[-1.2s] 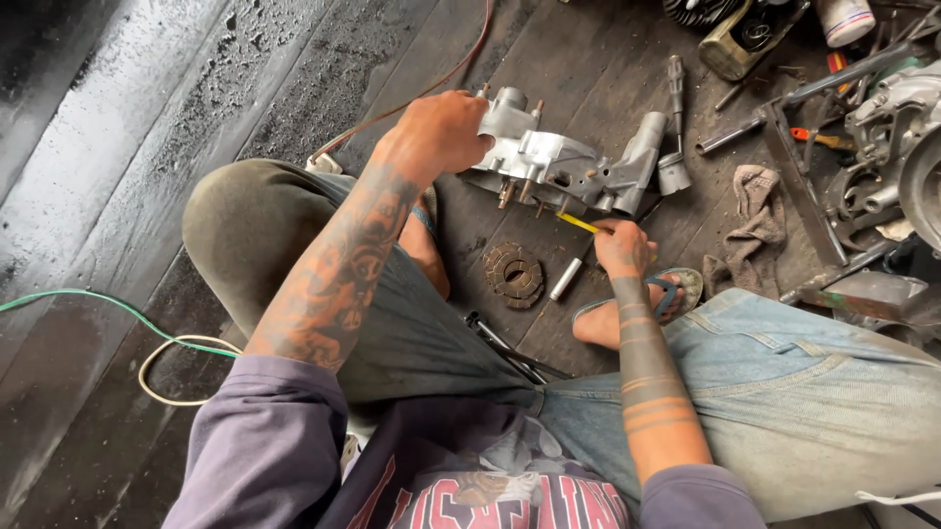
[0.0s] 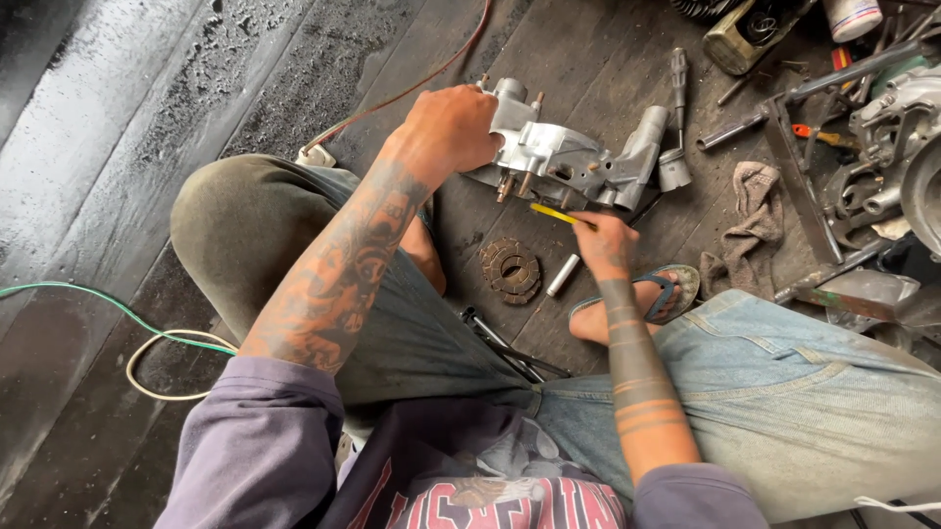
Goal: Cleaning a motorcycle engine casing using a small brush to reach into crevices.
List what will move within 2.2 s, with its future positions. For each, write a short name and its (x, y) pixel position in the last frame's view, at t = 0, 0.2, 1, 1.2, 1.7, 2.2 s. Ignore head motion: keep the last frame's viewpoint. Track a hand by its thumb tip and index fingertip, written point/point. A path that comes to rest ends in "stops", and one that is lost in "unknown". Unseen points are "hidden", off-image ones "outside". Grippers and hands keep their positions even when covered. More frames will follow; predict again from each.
small yellow brush: (563, 216) (580, 230) (583, 232) (553, 220) (575, 224) (574, 221)
left hand: (492, 139)/(479, 126) (493, 139)/(480, 124) (493, 141)/(487, 129) (496, 141)/(489, 133) (498, 144)/(491, 134) (284, 49)/(290, 35)

